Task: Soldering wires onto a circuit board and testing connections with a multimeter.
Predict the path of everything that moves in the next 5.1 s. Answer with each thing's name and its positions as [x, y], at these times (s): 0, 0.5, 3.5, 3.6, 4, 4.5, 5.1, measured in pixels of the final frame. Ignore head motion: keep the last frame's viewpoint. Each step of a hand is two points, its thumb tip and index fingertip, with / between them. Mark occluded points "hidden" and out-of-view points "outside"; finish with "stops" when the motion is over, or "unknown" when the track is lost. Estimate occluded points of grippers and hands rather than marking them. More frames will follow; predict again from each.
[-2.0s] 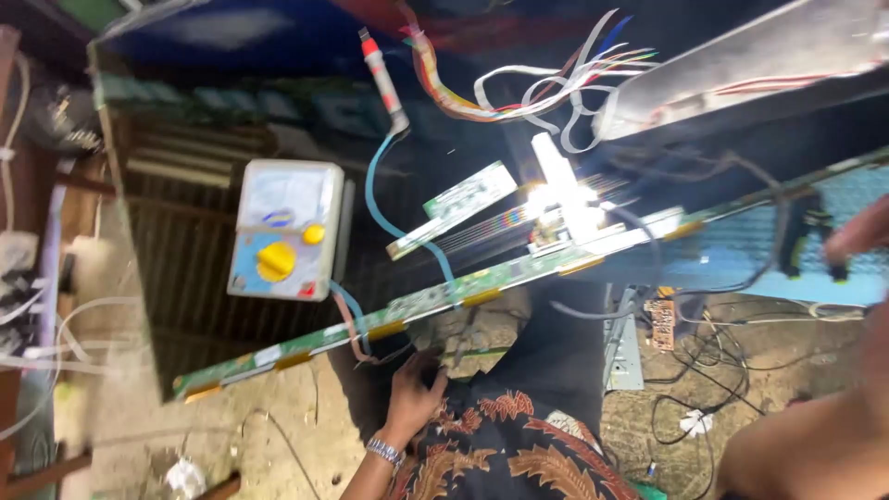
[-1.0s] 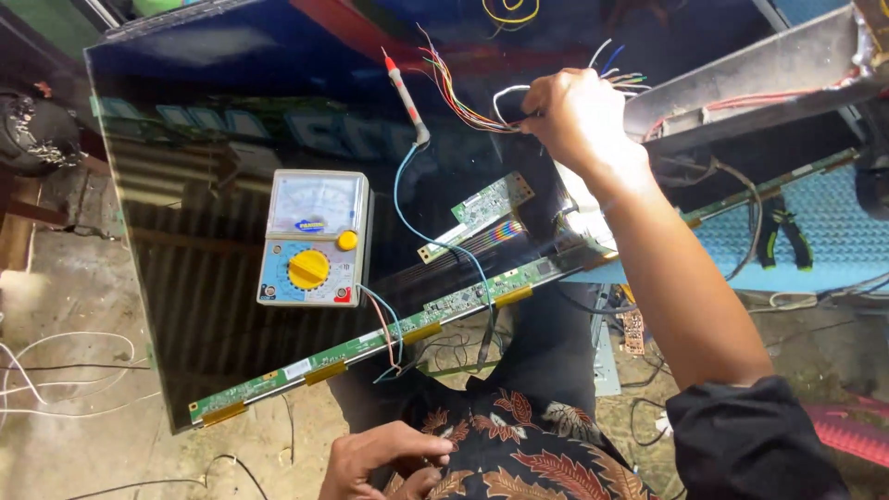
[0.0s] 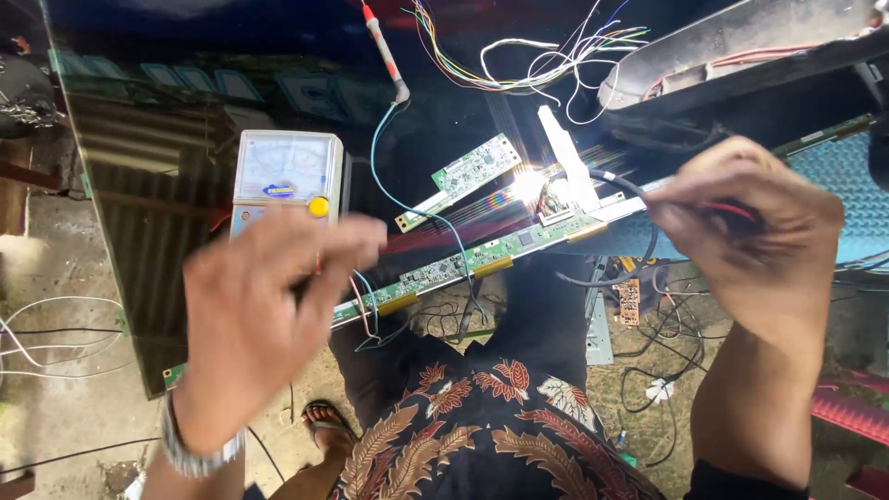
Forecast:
thin red wire: [465, 232] [547, 305] hidden hidden hidden hidden hidden
soldering iron with blue and black handle: hidden hidden hidden hidden [821, 482] [631, 332] [590, 314]
left hand: [378, 252]/[393, 246] [501, 339]/[508, 307] [566, 354]/[569, 348] [564, 353]/[562, 351] [551, 345]/[548, 343] [552, 283]/[552, 278] [522, 269]/[521, 263]
right hand: [655, 201]/[659, 193] [559, 264]/[562, 269] unknown

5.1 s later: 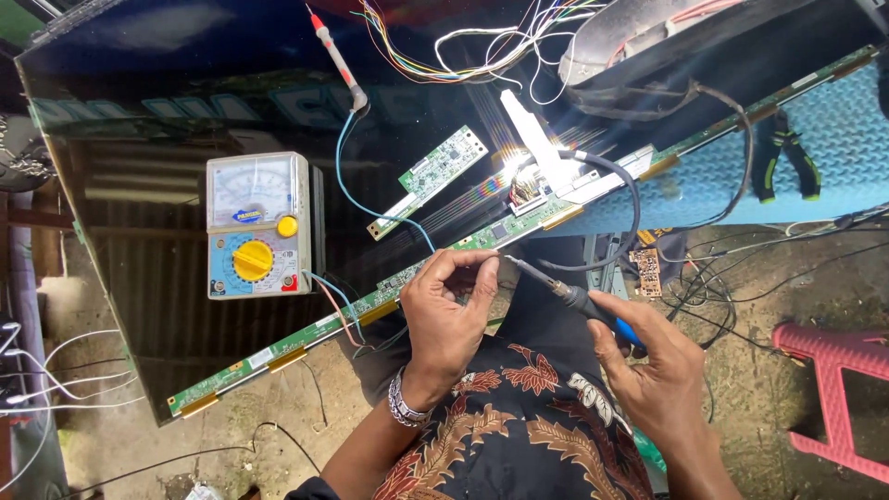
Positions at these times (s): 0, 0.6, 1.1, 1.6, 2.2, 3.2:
soldering iron with blue and black handle: [579, 300] [575, 298] [573, 299] [575, 301] [580, 285] [649, 252]
left hand: [497, 263]/[496, 257] [498, 264]/[495, 257] [499, 265]/[496, 259] [500, 266]/[498, 263] [529, 286]/[530, 287] [541, 305]/[544, 303]
right hand: [592, 330]/[596, 298] [586, 325]/[590, 297] [586, 328]/[587, 300] [590, 330]/[590, 300] [568, 310]/[573, 287] [620, 284]/[618, 282]

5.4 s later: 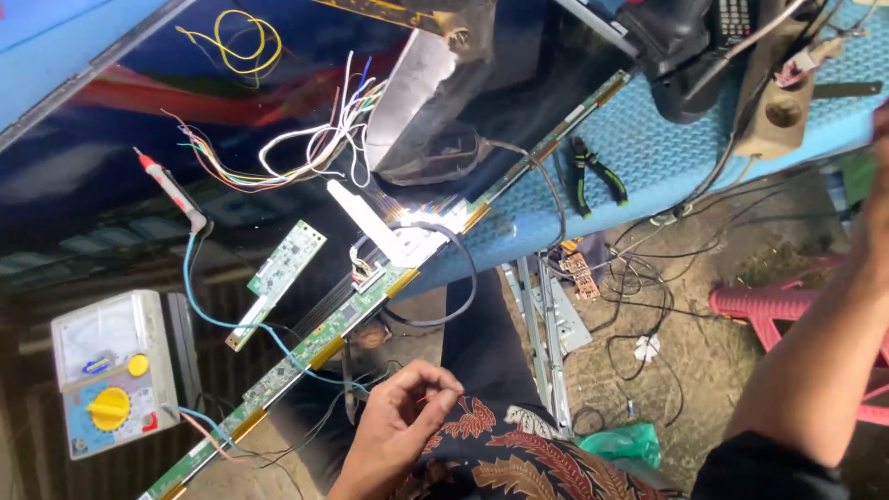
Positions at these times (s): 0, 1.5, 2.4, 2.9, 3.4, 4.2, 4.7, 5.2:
thin red wire: hidden hidden [420, 352] [396, 455] outside outside hidden hidden
soldering iron with blue and black handle: hidden [558, 186] [561, 309] [537, 316] [553, 302] [549, 314] [553, 326] [511, 340]
left hand: [455, 387]/[461, 392] [465, 316]/[471, 311] [429, 377]/[435, 373] [321, 495]/outside outside outside [445, 369]/[468, 346] [466, 345]/[467, 330]

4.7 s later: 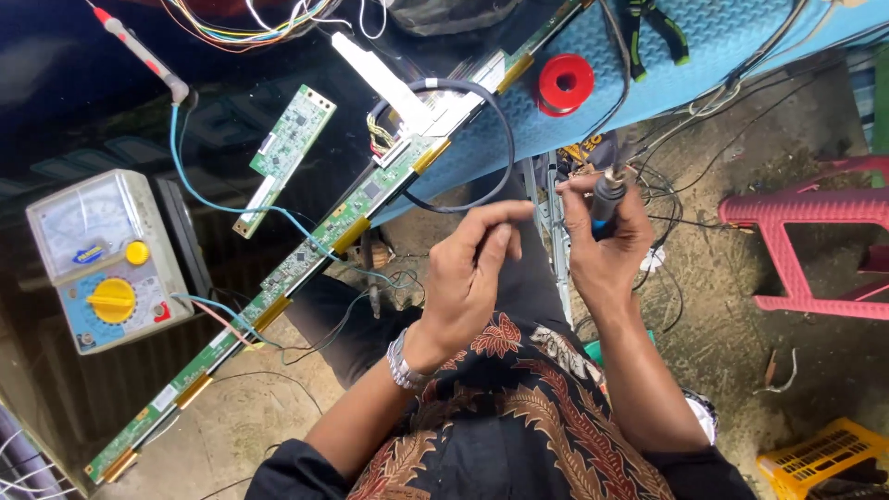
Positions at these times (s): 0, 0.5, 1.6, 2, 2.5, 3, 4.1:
soldering iron with blue and black handle: [608, 190] [559, 210] [578, 248] [583, 256] stops
left hand: [497, 232]/[523, 205] [512, 215]/[512, 199] [521, 208]/[516, 206] [528, 207]/[525, 204] stops
right hand: [566, 192]/[575, 183] [540, 211]/[543, 204] [597, 267]/[596, 238] [605, 275]/[596, 254] [599, 274]/[599, 252] stops

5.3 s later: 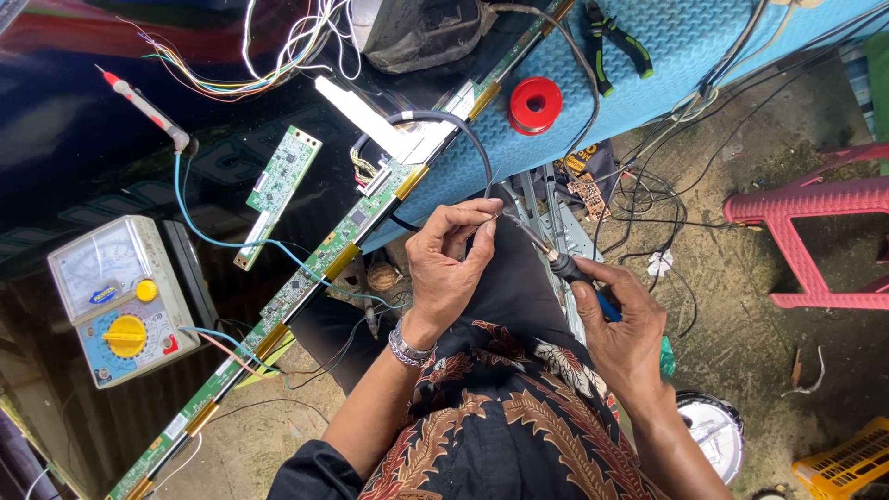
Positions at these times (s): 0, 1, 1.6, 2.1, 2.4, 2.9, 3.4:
thin red wire: hidden hidden hidden [463, 293] [405, 295] [418, 282] [413, 316]
soldering iron with blue and black handle: [565, 267] [556, 266] [721, 256] [513, 279] [577, 250] [584, 219] [603, 216]
left hand: [495, 223]/[491, 219] [499, 226]/[494, 221] [485, 227]/[485, 223] [409, 263]/[413, 257] [214, 323]/[229, 316] [315, 371]/[309, 369] [248, 390]/[257, 380]
right hand: [578, 280]/[579, 260] [568, 284]/[567, 265] [725, 277]/[731, 269] [480, 301]/[479, 279] [538, 274]/[535, 266] [533, 252]/[542, 248] [561, 243]/[571, 239]

